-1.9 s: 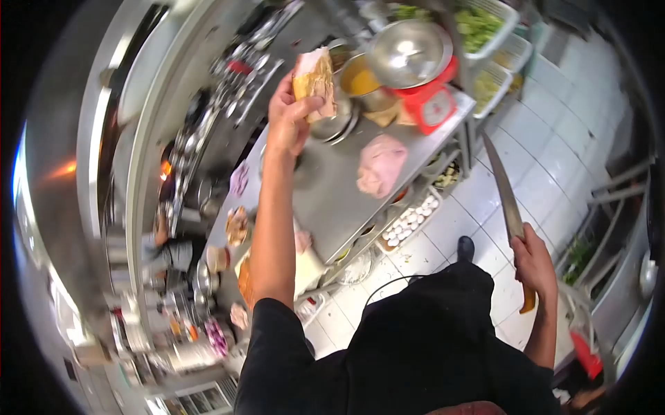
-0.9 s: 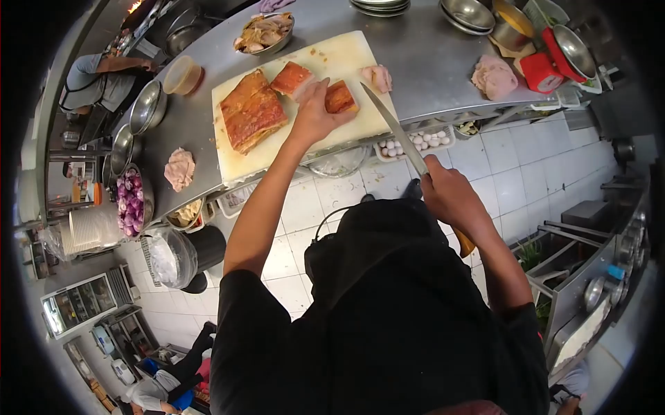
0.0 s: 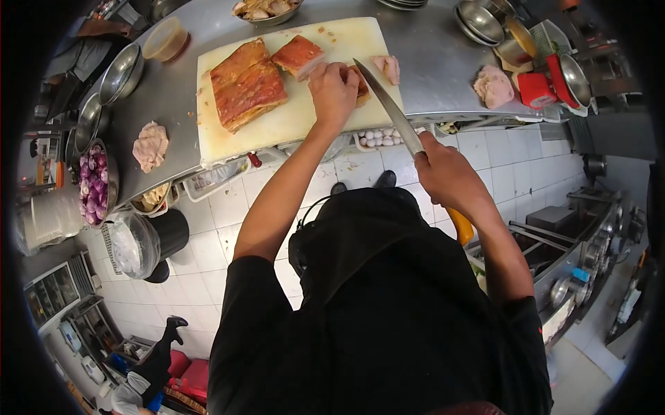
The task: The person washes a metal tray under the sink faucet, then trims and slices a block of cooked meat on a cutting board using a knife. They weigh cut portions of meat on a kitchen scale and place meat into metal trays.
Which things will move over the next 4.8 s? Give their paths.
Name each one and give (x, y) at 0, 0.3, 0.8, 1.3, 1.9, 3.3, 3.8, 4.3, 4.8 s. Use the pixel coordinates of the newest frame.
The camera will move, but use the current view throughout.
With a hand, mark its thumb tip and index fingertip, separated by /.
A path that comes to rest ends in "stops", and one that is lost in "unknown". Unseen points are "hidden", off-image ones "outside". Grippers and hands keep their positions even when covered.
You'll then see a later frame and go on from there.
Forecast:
long knife with yellow handle: (412, 142) (406, 132) (398, 109) (406, 119) (395, 130) (480, 128) (489, 121) (492, 133) (465, 152)
pale pink meat trimming: (387, 68) (387, 68) (387, 68) (387, 68) (387, 68) (387, 68) (360, 59) (333, 33) outside
left hand: (352, 70)/(346, 69) (354, 70)/(347, 68) (355, 71)/(349, 66) (356, 73)/(351, 69) (353, 73)/(348, 68) (403, 70)/(377, 44) (355, 53)/(345, 50) (332, 33)/(320, 28) outside
right hand: (422, 150)/(425, 145) (415, 140)/(417, 136) (398, 112)/(399, 116) (405, 114)/(405, 119) (405, 140)/(405, 138) (481, 137)/(478, 140) (491, 134)/(491, 137) (493, 144)/(492, 147) (464, 162)/(464, 166)

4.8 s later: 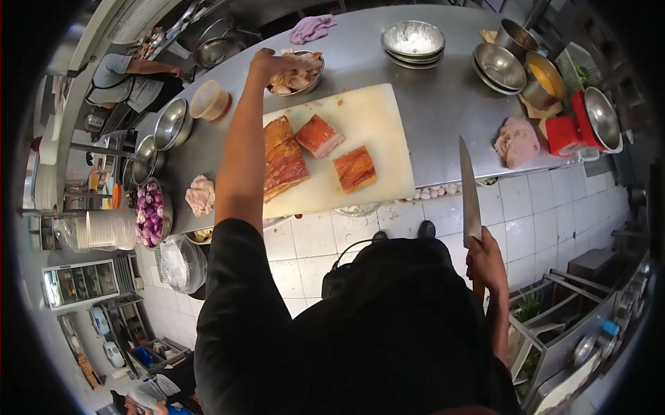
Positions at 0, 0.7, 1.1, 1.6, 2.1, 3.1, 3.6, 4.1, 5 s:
long knife with yellow handle: (473, 224) (490, 216) (540, 219) (558, 229) (557, 226) (539, 232) (401, 322) (342, 349) (295, 363)
small block of roast pork belly: (354, 169) (352, 160) (512, 122) (598, 118) (595, 123) (620, 111) (344, 365) outside outside
left hand: (292, 59)/(274, 53) (367, 164)/(336, 142) (512, 119)/(503, 97) (595, 122)/(594, 100) (598, 126)/(594, 95) (616, 126)/(597, 82) (343, 366)/(335, 363) outside outside
right hand: (470, 236)/(470, 239) (492, 229)/(493, 233) (543, 232)/(543, 229) (560, 243)/(558, 240) (558, 241)/(554, 237) (541, 250)/(541, 252) (410, 326)/(410, 323) (349, 300)/(354, 299) (311, 361)/(312, 360)

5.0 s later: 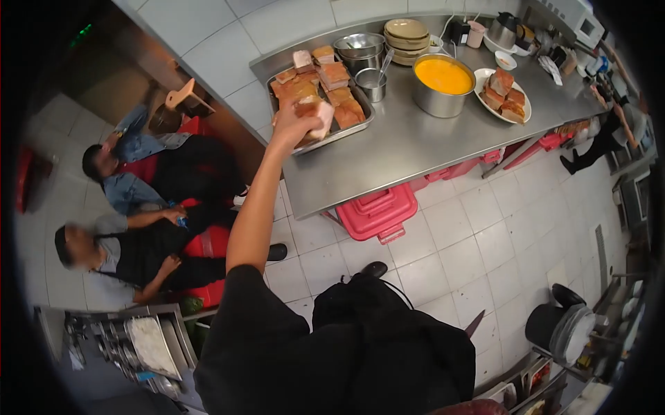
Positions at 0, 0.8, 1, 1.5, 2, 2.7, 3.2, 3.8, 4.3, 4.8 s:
long knife with yellow handle: (473, 326) (394, 399) outside outside outside outside outside outside outside outside
left hand: (321, 118)/(299, 95) (471, 207)/(484, 177) (495, 359)/(519, 350) outside outside unknown
right hand: (454, 337)/(453, 341) (390, 399)/(391, 397) outside outside outside outside outside outside outside outside

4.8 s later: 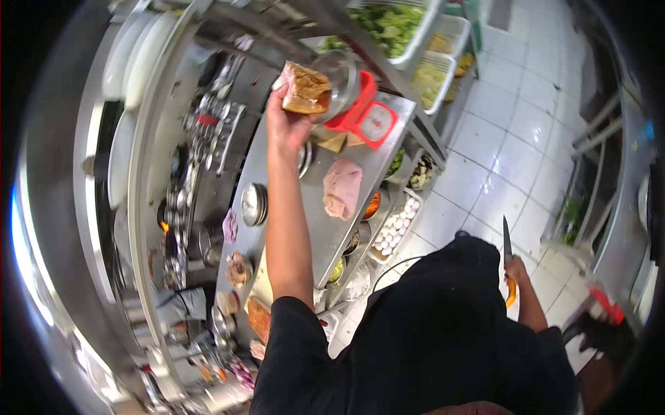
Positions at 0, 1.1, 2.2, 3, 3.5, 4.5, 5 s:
long knife with yellow handle: (508, 258) (305, 304) (283, 310) (280, 308) (287, 304) (280, 296) (294, 298)
small block of roast pork belly: (304, 89) (283, 290) stops
left hand: (283, 83)/(300, 72) (264, 288)/(282, 289) (268, 292)/(269, 289) stops
right hand: (505, 257)/(505, 261) (314, 312)/(315, 304) (286, 315)/(288, 307) (283, 312)/(287, 308) (290, 308)/(292, 303) (287, 303)/(287, 294) (301, 304)/(301, 295)

